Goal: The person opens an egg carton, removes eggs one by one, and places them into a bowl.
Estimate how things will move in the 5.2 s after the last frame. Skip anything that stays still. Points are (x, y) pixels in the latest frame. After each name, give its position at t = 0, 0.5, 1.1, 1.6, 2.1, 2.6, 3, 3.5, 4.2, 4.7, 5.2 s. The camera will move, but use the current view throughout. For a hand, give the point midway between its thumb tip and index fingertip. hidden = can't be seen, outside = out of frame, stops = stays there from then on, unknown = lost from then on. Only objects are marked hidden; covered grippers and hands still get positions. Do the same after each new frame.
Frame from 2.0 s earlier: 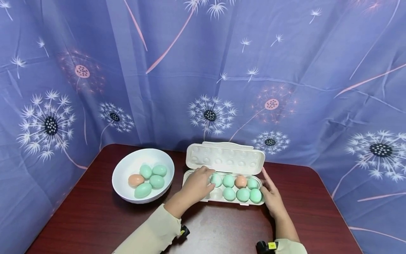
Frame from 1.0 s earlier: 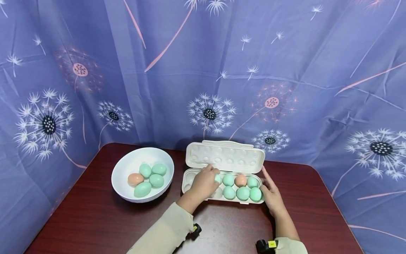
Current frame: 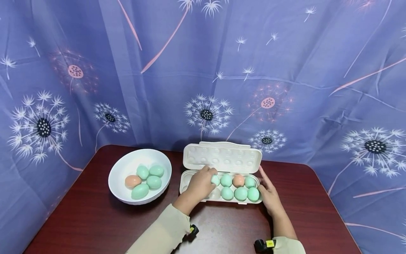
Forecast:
mint green egg: (214, 181) (212, 176) (199, 175) (183, 174) (163, 173) (152, 178) (148, 181) (149, 184) stops
left hand: (218, 181) (215, 178) (203, 174) (188, 174) (167, 172) (155, 175) (152, 180) (154, 184) stops

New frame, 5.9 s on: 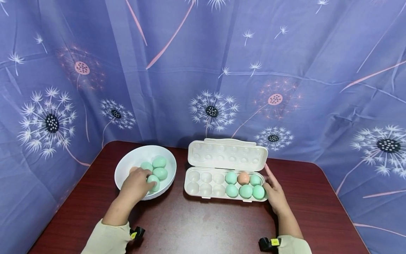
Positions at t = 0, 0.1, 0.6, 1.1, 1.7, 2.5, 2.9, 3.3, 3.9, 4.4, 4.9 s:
left hand: (156, 181) (156, 180) (156, 180) (156, 177) (158, 165) (184, 163) (201, 167) (220, 177) (235, 187) (241, 190) (238, 190)

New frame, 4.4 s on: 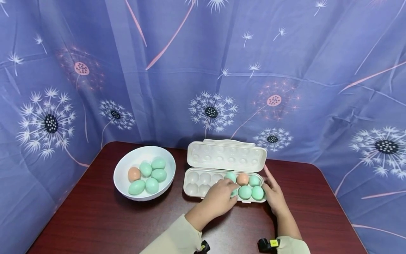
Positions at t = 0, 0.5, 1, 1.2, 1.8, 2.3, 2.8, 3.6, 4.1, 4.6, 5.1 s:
mint green egg: (233, 192) (232, 193) (232, 192) (232, 192) (231, 188) (228, 184) (220, 182) (198, 169) (178, 164) (162, 163) (163, 171)
left hand: (240, 191) (237, 191) (236, 191) (236, 192) (235, 187) (232, 184) (225, 180) (202, 169) (182, 162) (167, 162) (168, 170)

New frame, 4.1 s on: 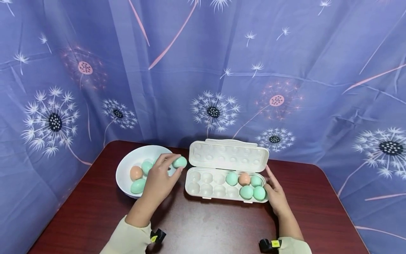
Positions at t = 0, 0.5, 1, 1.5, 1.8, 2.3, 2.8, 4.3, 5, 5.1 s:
mint green egg: (180, 163) (164, 162) (165, 171) (166, 175) (165, 176) (165, 177) (166, 177) hidden hidden hidden
left hand: (184, 161) (169, 161) (170, 169) (171, 174) (169, 175) (167, 175) (171, 176) (175, 162) (193, 167) (197, 168)

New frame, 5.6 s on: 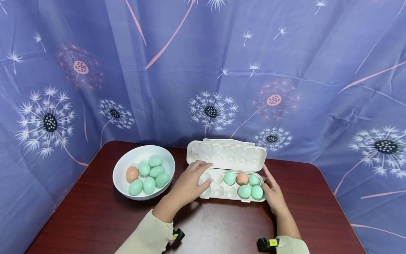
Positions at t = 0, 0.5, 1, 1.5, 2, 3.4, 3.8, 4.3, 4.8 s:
mint green egg: (230, 178) (230, 178) (230, 178) (231, 179) (231, 180) (230, 176) (225, 173) (215, 170) (202, 169)
left hand: (215, 172) (230, 178) (235, 177) (234, 177) (234, 179) (233, 177) (230, 175) (219, 171) (207, 169)

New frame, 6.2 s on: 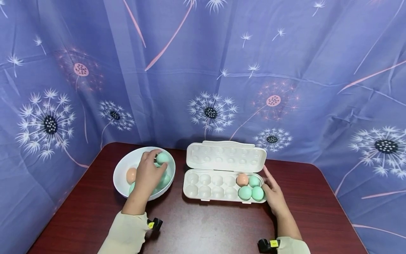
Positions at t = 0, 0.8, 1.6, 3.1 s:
mint green egg: (162, 159) (163, 163) (166, 166) (165, 167)

